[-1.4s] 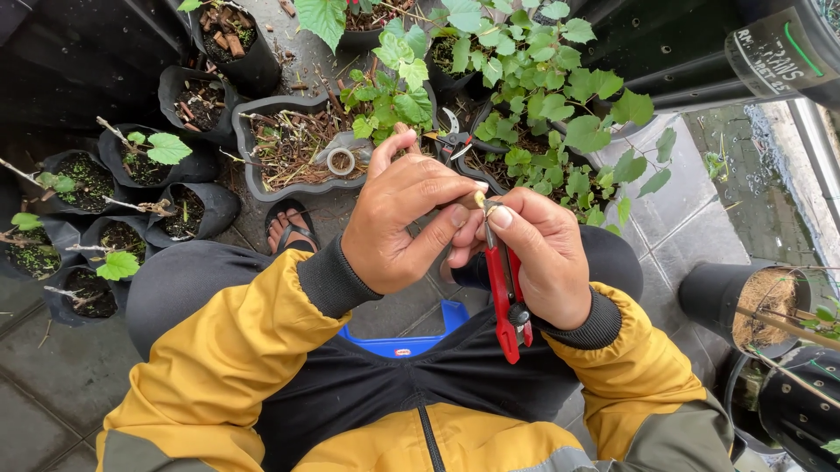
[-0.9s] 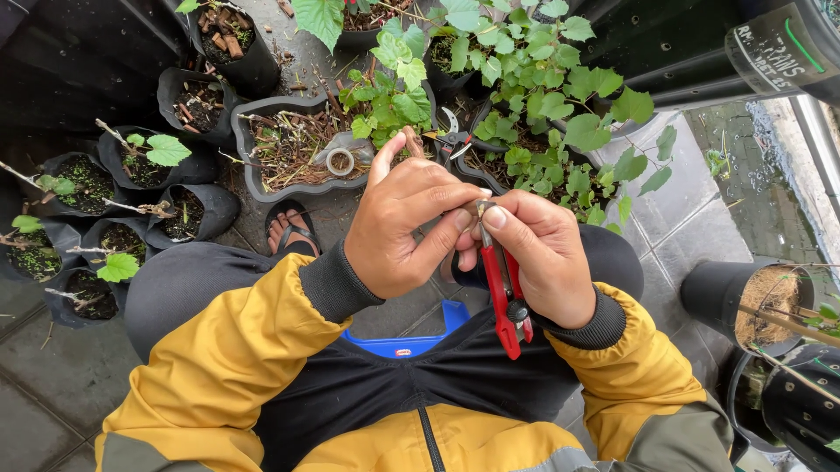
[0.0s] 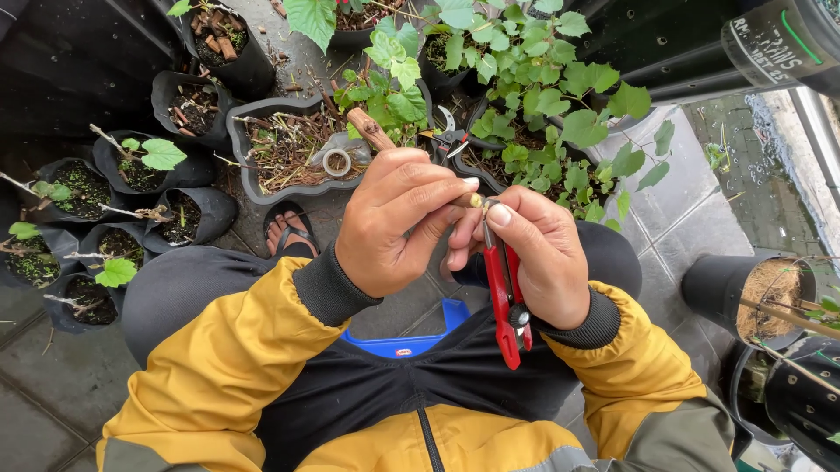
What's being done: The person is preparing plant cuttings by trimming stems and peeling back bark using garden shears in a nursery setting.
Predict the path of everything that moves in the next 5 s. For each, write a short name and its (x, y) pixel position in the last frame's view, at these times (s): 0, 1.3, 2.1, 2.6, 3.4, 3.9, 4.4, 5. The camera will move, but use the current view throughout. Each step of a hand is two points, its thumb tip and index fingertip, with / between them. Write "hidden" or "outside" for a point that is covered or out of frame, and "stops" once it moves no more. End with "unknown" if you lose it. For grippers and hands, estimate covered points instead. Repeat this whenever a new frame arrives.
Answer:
thick woody vine cutting: (409, 163) (430, 174) (409, 158) (410, 160) (424, 170) (441, 184) (413, 160) (426, 169)
left hand: (451, 201)/(471, 185) (461, 217)/(478, 201) (449, 204)/(472, 190) (451, 204)/(471, 188) (459, 212)/(476, 196) (460, 222)/(484, 201) (447, 208)/(472, 188) (455, 219)/(476, 199)

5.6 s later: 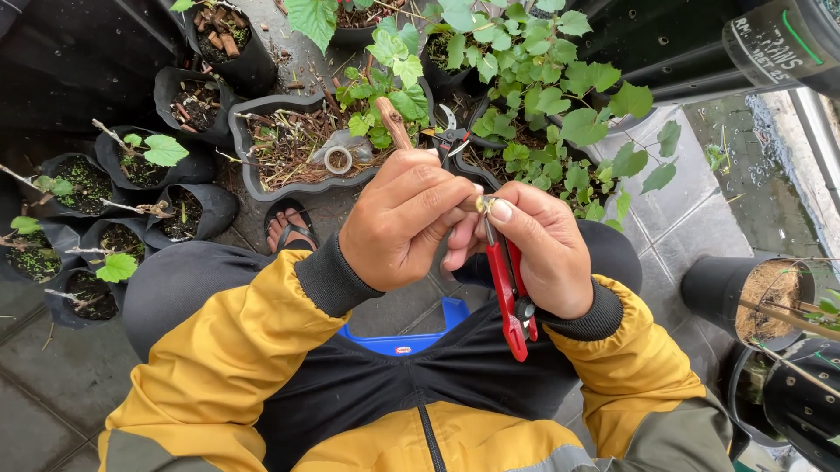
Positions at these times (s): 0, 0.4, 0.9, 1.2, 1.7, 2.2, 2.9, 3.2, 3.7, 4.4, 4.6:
red utility knife: (507, 285) (515, 288) (512, 235) (504, 232) (483, 202) (474, 210) (513, 255) (522, 223) (554, 60) (462, 139) (445, 159)
thick woody vine cutting: (423, 160) (435, 171) (427, 157) (415, 156) (420, 166) (400, 186) (443, 217) (453, 196) (457, 23) (390, 71) (351, 56)
left hand: (451, 210)/(473, 192) (459, 217)/(480, 199) (462, 210)/(474, 196) (462, 208)/(471, 194) (431, 169)/(444, 145) (450, 179)/(452, 179) (442, 229)/(458, 197) (471, 210)/(481, 183) (411, 15)/(427, 39) outside/(404, 52) outside/(354, 46)
right hand: (495, 207)/(488, 233) (491, 212)/(484, 239) (525, 177)/(505, 199) (512, 176)/(495, 195) (450, 199)/(460, 159) (446, 209)/(448, 169) (470, 250)/(477, 227) (459, 221)/(482, 177) (475, 37)/(506, 14) (406, 127)/(404, 103) (443, 146)/(434, 129)

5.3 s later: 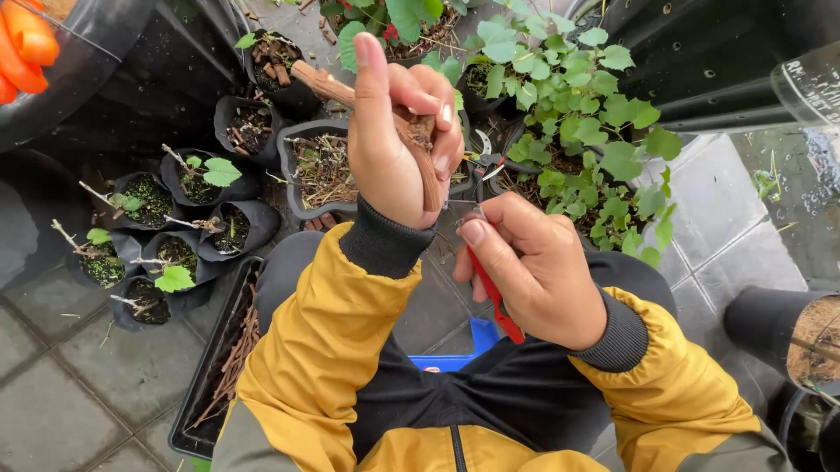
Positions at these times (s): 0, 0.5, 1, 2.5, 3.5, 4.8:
red utility knife: (487, 275) (492, 281) (491, 284) (485, 293) (493, 287) (479, 277)
thick woody vine cutting: (396, 123) (413, 130) (412, 133) (387, 148) (385, 148) (370, 156)
left hand: (357, 49)/(424, 116) (375, 61)/(437, 128) (374, 61)/(433, 131) (372, 88)/(429, 147) (382, 92)/(418, 157) (367, 98)/(410, 160)

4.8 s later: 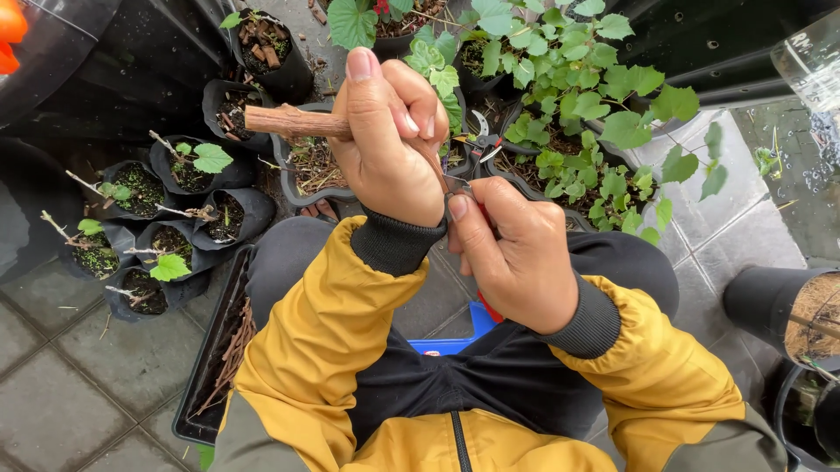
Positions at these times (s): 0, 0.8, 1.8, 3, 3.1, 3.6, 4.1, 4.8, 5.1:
red utility knife: (478, 256) (484, 227) (522, 230) (537, 204) (550, 188) (579, 165) (572, 176) (567, 176) (561, 175)
thick woody vine cutting: (361, 128) (366, 119) (382, 99) (448, 114) (454, 108) (521, 125) (505, 146) (505, 152) (499, 161)
left hand: (356, 65)/(403, 133) (366, 54)/(405, 130) (381, 39)/(404, 110) (469, 72)/(469, 121) (464, 73)/(496, 114) (509, 152)/(505, 107) (511, 142)/(528, 110) (512, 146)/(528, 117) (505, 149)/(522, 129)
right hand: (461, 199)/(465, 237) (463, 203)/(468, 218) (490, 192)/(488, 198) (482, 169)/(483, 172) (501, 144)/(503, 155) (540, 120)/(541, 134) (518, 151)/(537, 151) (513, 160)/(526, 153) (517, 169)/(513, 158)

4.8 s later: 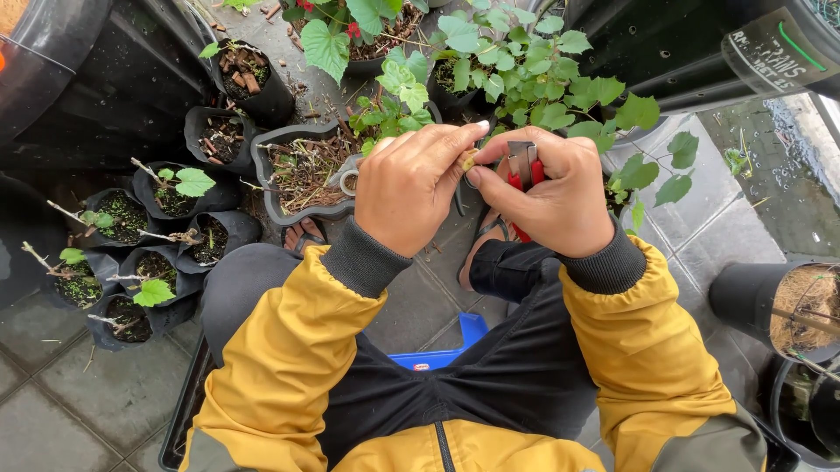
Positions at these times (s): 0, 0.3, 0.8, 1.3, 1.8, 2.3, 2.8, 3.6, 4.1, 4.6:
red utility knife: (522, 180) (517, 179) (530, 151) (530, 157) (498, 158) (487, 163) (467, 171) (482, 113) (487, 165) (475, 184)
thick woody vine cutting: (462, 160) (458, 168) (457, 179) (397, 149) (359, 186) (348, 188) stops
short thin scion twig: hidden hidden hidden hidden hidden hidden hidden (463, 168) (373, 146) (431, 190)
left hand: (470, 155)/(484, 126) (465, 157)/(480, 138) (511, 213)/(493, 176) (403, 166)/(422, 150) (348, 190)/(372, 180) (425, 229)/(413, 237) (417, 237)/(422, 235) (454, 185)/(461, 157) (392, 157)/(409, 138) (424, 198)/(431, 180)
right hand: (472, 167)/(483, 160) (477, 176)/(471, 165) (542, 111)/(547, 68) (534, 100)/(519, 138) (504, 169)/(484, 147) (500, 174)/(474, 150) (464, 177)/(452, 156) (480, 127)/(460, 101) (456, 172)/(453, 150) (438, 191)/(437, 178)

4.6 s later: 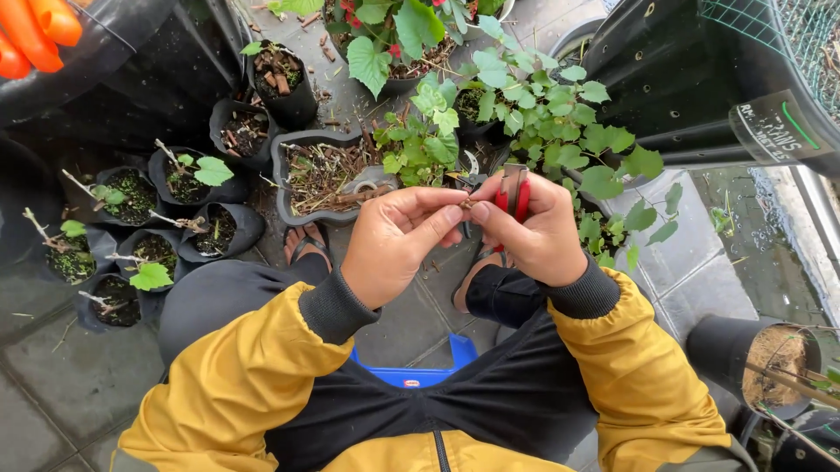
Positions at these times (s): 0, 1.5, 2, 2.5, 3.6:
red utility knife: (509, 203) (489, 247) (485, 249) (482, 252) (476, 258)
right hand: (473, 206)/(473, 194) (481, 222)/(468, 223) (478, 221)/(468, 225) (476, 218)/(468, 224) (478, 212)/(470, 224)

